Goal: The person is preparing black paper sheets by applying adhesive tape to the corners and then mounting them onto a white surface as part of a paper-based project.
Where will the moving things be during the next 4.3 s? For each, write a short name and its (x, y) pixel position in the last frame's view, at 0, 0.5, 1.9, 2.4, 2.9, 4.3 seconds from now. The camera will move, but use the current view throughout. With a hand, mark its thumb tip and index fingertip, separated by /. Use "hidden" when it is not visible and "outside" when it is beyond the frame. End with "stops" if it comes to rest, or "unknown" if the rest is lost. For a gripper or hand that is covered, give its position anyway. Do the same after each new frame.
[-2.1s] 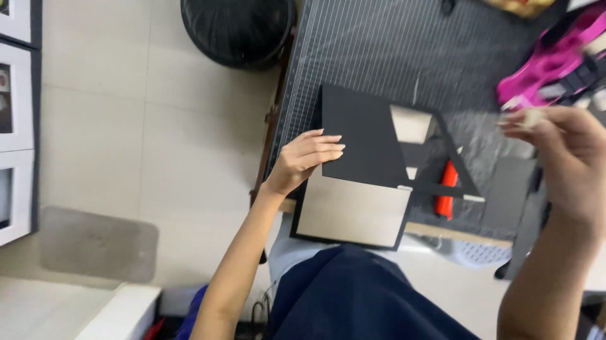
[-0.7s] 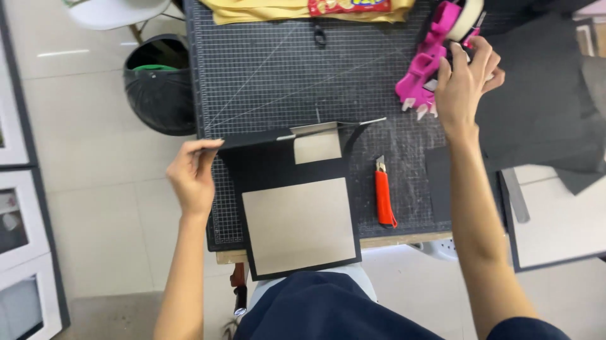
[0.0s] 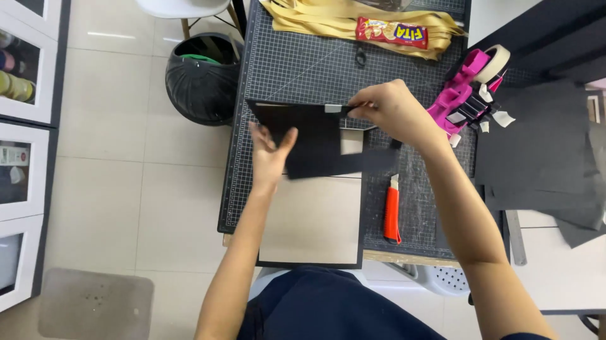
black paper sheet with window cutout: (317, 142) (313, 174) (372, 39) (347, 106) (353, 107) (370, 90)
three-panel board with black border: (311, 179) (319, 178) (339, 155) (336, 156) (336, 163) (328, 155)
masking tape piece: (332, 109) (332, 109) (332, 109) (362, 125) (359, 142) (366, 86)
left hand: (296, 133)/(260, 128) (280, 127)/(281, 140) (349, 111)/(342, 112) (349, 118)/(341, 118) (345, 142)/(339, 138) (331, 96)/(326, 100)
right hand: (354, 116)/(349, 110) (361, 244)/(375, 177) outside (361, 123)/(368, 118) (364, 130)/(374, 117) (416, 110)/(416, 69)

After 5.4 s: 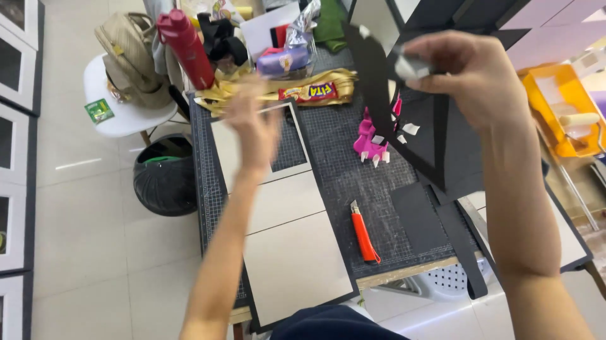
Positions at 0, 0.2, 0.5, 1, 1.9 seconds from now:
black paper sheet with window cutout: (393, 123) (416, 159) (417, 235) (345, 251) (264, 233)
masking tape piece: (412, 68) (409, 84) (403, 120) (387, 200) (318, 157)
masking tape piece: (364, 32) hidden hidden hidden (295, 204)
left hand: (274, 102)/(266, 79) (392, 126)/(368, 84) (388, 145)/(387, 135) (373, 205)/(384, 198) (378, 245)/(388, 259)
right hand: (408, 86)/(407, 51) (407, 89)/(404, 99) (403, 128)/(402, 126) (401, 190)/(393, 195) (356, 179)/(318, 146)

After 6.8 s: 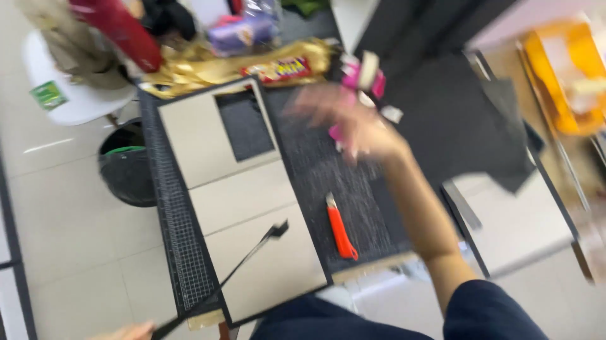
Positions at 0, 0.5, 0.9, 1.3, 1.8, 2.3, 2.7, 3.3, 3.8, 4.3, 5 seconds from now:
black paper sheet with window cutout: hidden (346, 268) (442, 212) (461, 196) (499, 210) stops
three-panel board with black border: (241, 196) (241, 196) (241, 196) (241, 196) (241, 196) (241, 196) (241, 196) (248, 229) (254, 241) (250, 245) (250, 245)
square black paper sheet: (445, 118) (445, 118) (445, 118) (445, 118) (457, 127) (409, 164) (322, 223) (284, 229) (278, 230) (231, 175) (219, 178)
right hand: (345, 122)/(333, 118) (445, 273)/(436, 269) (565, 269)/(535, 253) (497, 234)/(507, 231) (502, 258)/(509, 260) (499, 234)/(472, 240) (377, 236)/(377, 206) (338, 254)/(338, 239) (331, 259)/(332, 243) (280, 241)/(270, 237) (286, 217)/(271, 208)

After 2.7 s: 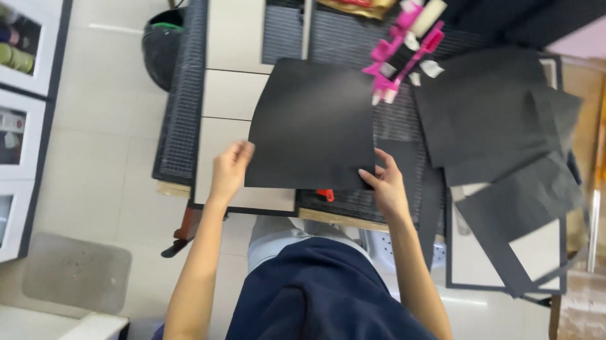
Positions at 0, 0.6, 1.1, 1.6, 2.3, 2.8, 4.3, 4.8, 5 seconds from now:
three-panel board with black border: (241, 94) (248, 130) (248, 143) stops
square black paper sheet: (314, 127) (278, 137) (273, 137) (250, 44) (240, 55) (236, 51) (241, 75) (247, 58) (243, 56)
left hand: (248, 147)/(249, 150) (214, 188)/(200, 163) (213, 197)/(202, 171) (159, 98)/(190, 83) (223, 67)/(212, 37) (221, 61)/(206, 31) (235, 72)/(245, 50) (226, 59)/(218, 35) (222, 55)/(213, 33)
right hand: (361, 173)/(375, 149) (317, 182)/(324, 169) (308, 183)/(317, 171) (268, 132)/(261, 124) (285, 127)/(275, 111) (270, 123)/(271, 109) (281, 118)/(287, 103) (261, 89)/(288, 74) (272, 69)/(295, 55)

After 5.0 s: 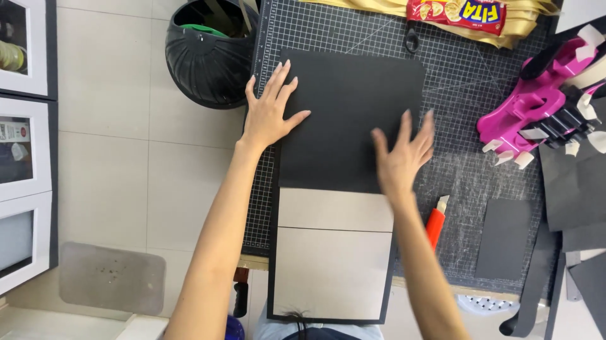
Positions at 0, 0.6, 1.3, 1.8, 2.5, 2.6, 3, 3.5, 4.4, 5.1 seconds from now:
square black paper sheet: (348, 123) (344, 121) (344, 121) (344, 121) (343, 119) (344, 118) (343, 111) (343, 106) (341, 103) (344, 126)
left hand: (309, 110)/(297, 81) (302, 106)/(292, 70) (303, 106)/(294, 71) (303, 105)/(294, 72) (304, 104)/(294, 70) (303, 103)/(293, 68) (299, 99)/(289, 66) (297, 99)/(288, 68) (300, 98)/(289, 71) (318, 96)/(303, 74)
right hand: (376, 131)/(406, 112) (390, 93)/(422, 69) (392, 92)/(418, 70) (394, 90)/(418, 68) (394, 91)/(418, 68) (394, 92)/(418, 68) (393, 94)/(418, 68) (392, 95)/(418, 69) (395, 89)/(417, 69) (392, 94)/(412, 71)

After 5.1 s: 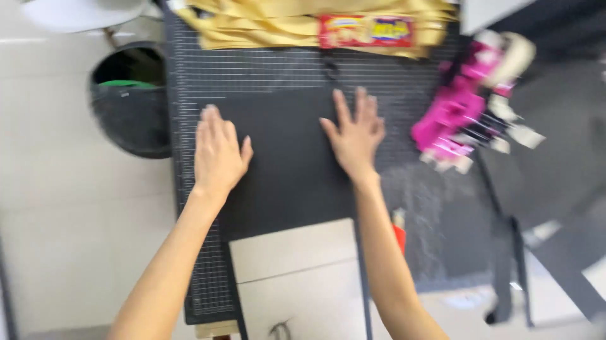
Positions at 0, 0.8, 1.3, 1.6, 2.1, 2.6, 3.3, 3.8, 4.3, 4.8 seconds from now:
square black paper sheet: (284, 162) (283, 165) (284, 161) (278, 164) (270, 165) (272, 161) (273, 161) (276, 163) stops
masking tape piece: hidden (490, 59) (398, 58) (290, 90) (276, 99) (273, 100) (271, 99) (269, 100) (273, 99) (274, 99)
left hand: (249, 139)/(227, 121) (271, 124)/(234, 105) (272, 124)/(233, 103) (271, 127)/(230, 104) (268, 128)/(227, 105) (270, 126)/(229, 102) (273, 127)/(229, 103) (272, 124)/(242, 100) (274, 128)/(258, 90) (276, 127)/(252, 92)
right hand: (325, 121)/(339, 94) (497, 65)/(509, 58) (407, 63)/(410, 59) (287, 94)/(292, 85) (276, 96)/(281, 99) (271, 94)/(278, 99) (272, 95)/(276, 101) (271, 95)/(279, 101) (276, 94)/(290, 93) (281, 88)/(292, 93)

